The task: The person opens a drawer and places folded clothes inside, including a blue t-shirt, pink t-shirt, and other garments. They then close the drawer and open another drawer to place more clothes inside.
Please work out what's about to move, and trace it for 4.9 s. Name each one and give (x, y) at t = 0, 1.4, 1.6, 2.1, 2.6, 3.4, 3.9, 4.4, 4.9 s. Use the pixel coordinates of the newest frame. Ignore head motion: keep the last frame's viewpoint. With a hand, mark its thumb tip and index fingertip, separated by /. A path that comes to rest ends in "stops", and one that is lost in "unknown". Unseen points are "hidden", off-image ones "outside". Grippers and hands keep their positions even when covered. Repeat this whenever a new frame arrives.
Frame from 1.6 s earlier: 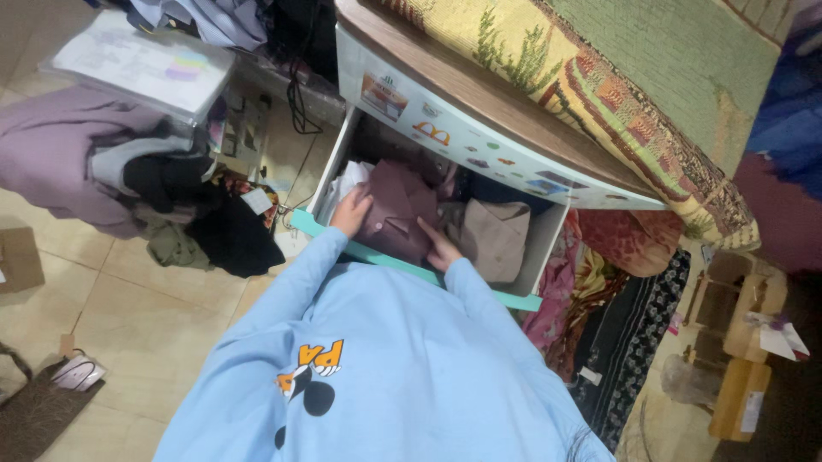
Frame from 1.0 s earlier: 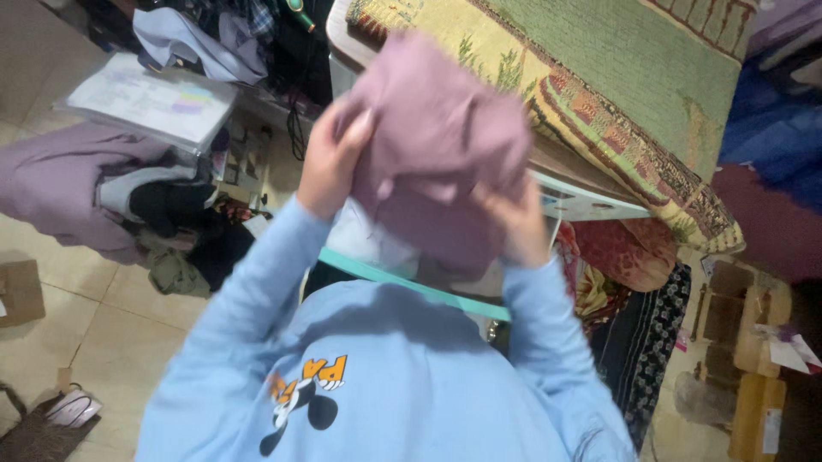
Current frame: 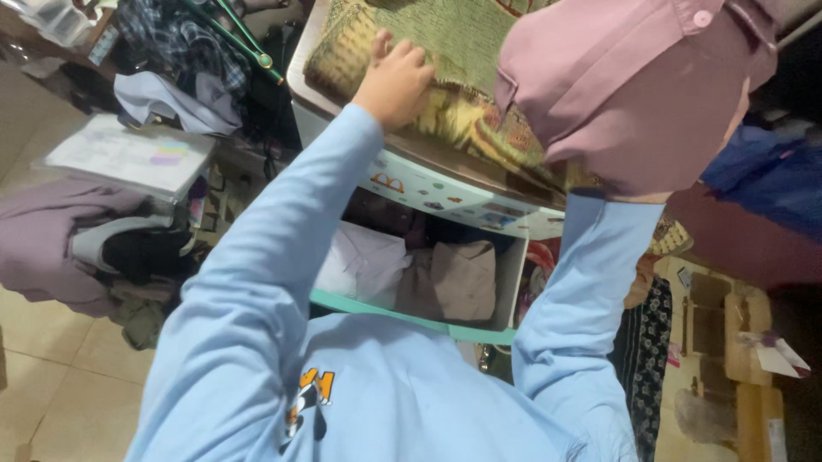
folded mauve-pink shirt: (636, 92) (416, 74) (408, 72) (395, 70) (386, 74) (383, 104) stops
folded white collared shirt: (362, 263) (362, 263) (362, 263) (362, 263) (362, 263) (362, 263) (362, 263) (336, 241) (348, 234)
green and gold prayer mat: (450, 51) (525, 113) stops
left hand: (423, 88)/(429, 70) (319, 74)/(355, 33) (299, 60)/(305, 34) (332, 58)/(308, 51) (326, 77)/(288, 16) (307, 160)/(302, 125) (325, 295)/(328, 284) (332, 299)/(334, 288) (349, 285)/(359, 290)
right hand: (676, 70)/(657, 30) (507, 67)/(517, 67) (495, 79)/(526, 66) (462, 72)/(462, 66) (466, 85)/(524, 53) (465, 146)/(467, 126) (377, 283)/(386, 290) (384, 284)/(385, 280) (393, 262)/(391, 262)

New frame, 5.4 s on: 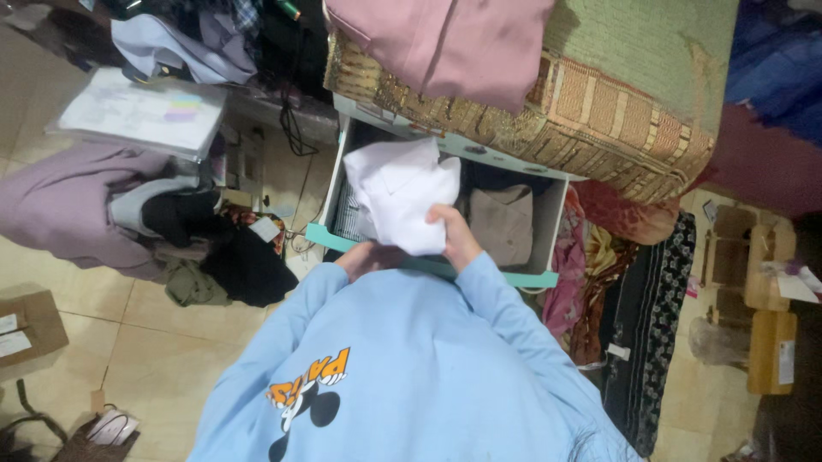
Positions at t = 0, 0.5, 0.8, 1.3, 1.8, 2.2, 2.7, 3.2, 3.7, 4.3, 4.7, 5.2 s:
folded white collared shirt: (402, 193) (404, 200) (430, 142) outside outside outside outside outside outside outside stops
folded striped shirt: (351, 216) (351, 216) (351, 216) (351, 216) (351, 216) (351, 216) (351, 216) (351, 216) (351, 216) (351, 216) (419, 201) (413, 198)
left hand: (386, 247)/(399, 243) (338, 204)/(336, 191) (355, 144)/(338, 92) outside outside outside outside outside outside (372, 191)/(341, 151) (365, 223)/(343, 191) (383, 228)/(382, 197)
right hand: (432, 218)/(419, 209) (474, 235)/(465, 211) (504, 181)/(518, 137) (531, 6)/outside outside outside outside outside (487, 4)/outside (467, 211)/(477, 189) (430, 249)/(427, 236) (414, 217)/(419, 211)

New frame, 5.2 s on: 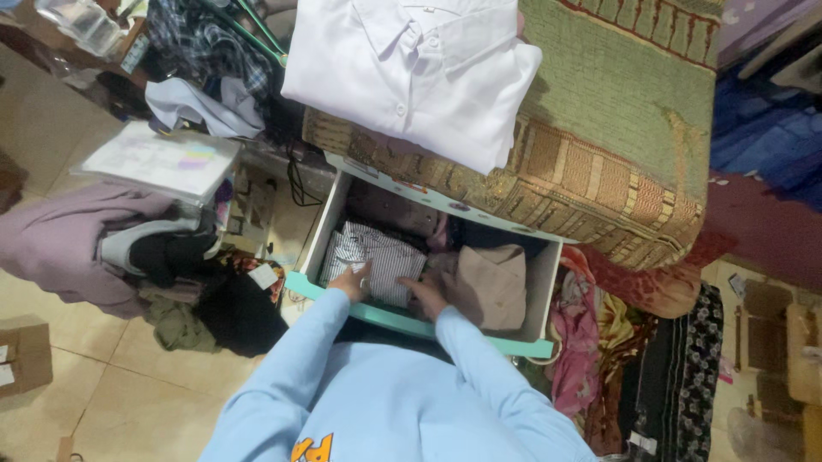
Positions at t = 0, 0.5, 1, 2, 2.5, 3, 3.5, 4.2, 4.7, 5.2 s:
folded striped shirt: (376, 263) (368, 259) (373, 290) (419, 179) (408, 38) (417, 43) (408, 75) stops
folded beige shirt: (489, 286) (489, 286) (489, 286) (489, 286) (489, 286) (489, 286) (489, 286) (489, 286) (489, 286) (544, 280)
left hand: (369, 289)/(371, 259) (348, 270)/(333, 250) (363, 269)/(382, 272) (345, 188)/(349, 137) (400, 76)/(380, 10) (433, 56)/(432, 1) (428, 200)/(441, 152) (344, 287)/(332, 286) (356, 289)/(348, 284) (435, 291)/(433, 281)
right hand: (399, 280)/(406, 274) (386, 257)/(382, 257) (426, 304)/(423, 287) (510, 185)/(496, 172) (486, 50)/(534, 6) (435, 39)/outside (488, 134)/(495, 93) (427, 269)/(427, 252) (440, 296)/(437, 278) (497, 290)/(525, 278)

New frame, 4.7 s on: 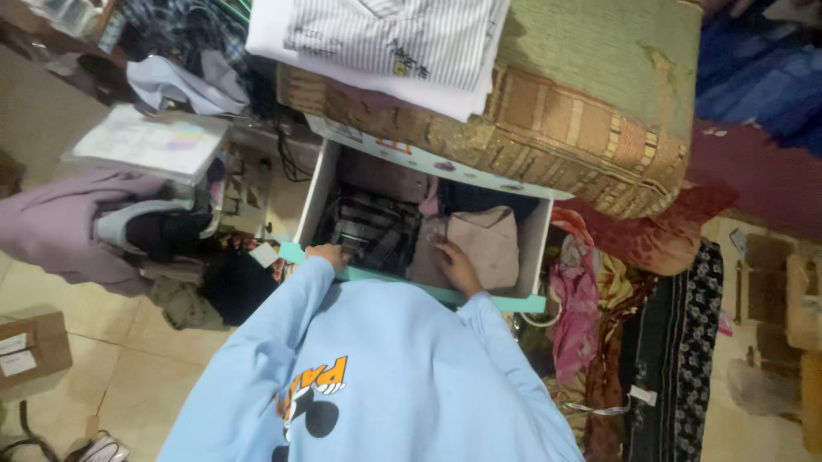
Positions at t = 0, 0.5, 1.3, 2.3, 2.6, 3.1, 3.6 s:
folded beige shirt: (483, 248) (465, 238) (457, 239) (446, 241) (440, 243) (468, 237) (472, 228)
left hand: (353, 257)/(344, 253) (431, 253)/(428, 244) (436, 256)/(422, 252) (414, 224)/(435, 238) (392, 219)/(415, 232) (425, 209)/(453, 229) (470, 239)/(466, 248)
right hand: (436, 257)/(431, 240) (493, 247)/(520, 233) (466, 251)/(474, 245) (506, 233)/(487, 222) (477, 239)/(474, 225) (499, 230)/(496, 227) (478, 243)/(511, 234)

